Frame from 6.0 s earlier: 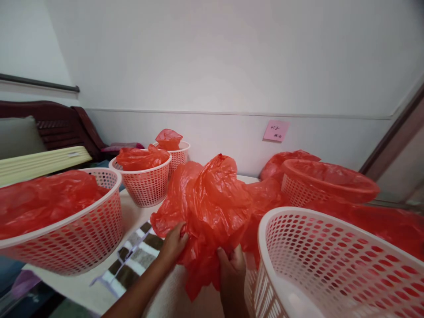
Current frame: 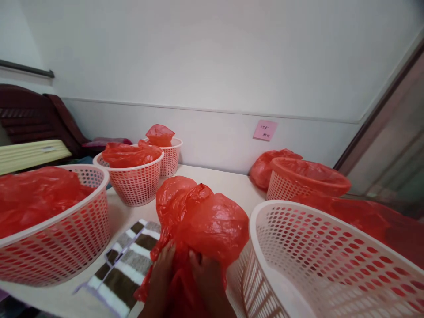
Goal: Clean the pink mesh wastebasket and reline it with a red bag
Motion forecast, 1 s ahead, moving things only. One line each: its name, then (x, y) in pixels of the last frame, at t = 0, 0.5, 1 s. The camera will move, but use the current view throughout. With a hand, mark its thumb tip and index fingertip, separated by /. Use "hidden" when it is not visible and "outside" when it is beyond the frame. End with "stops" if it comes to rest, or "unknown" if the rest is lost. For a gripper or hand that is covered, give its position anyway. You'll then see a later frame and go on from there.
left hand: (176, 263)/(178, 244) (174, 263)/(181, 250) (175, 252)/(180, 236)
right hand: (198, 253)/(194, 250) (200, 235)/(203, 228) (195, 238)/(197, 225)

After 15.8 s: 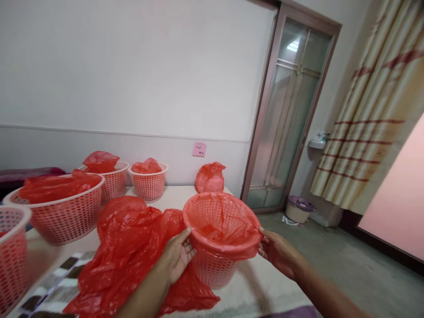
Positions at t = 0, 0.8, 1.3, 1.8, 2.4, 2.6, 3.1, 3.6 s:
pink mesh wastebasket: (217, 246) (222, 245) (226, 246) (229, 242) stops
red plastic liner bag: (221, 223) (223, 224) (227, 224) (230, 221) (229, 225) (227, 230) (230, 225) (234, 223)
left hand: (192, 229)/(194, 230) (196, 229)/(189, 229) (215, 233)/(212, 232) (242, 239)/(236, 243) (239, 239)/(233, 241) (232, 250)/(227, 252) (228, 241)/(222, 243) (240, 247)/(238, 255)
right hand: (256, 230)/(257, 233) (257, 241)/(255, 244) (255, 247)/(258, 250) (248, 253)/(243, 256) (259, 241)/(259, 241) (260, 242)/(263, 243) (258, 250)/(258, 253) unknown

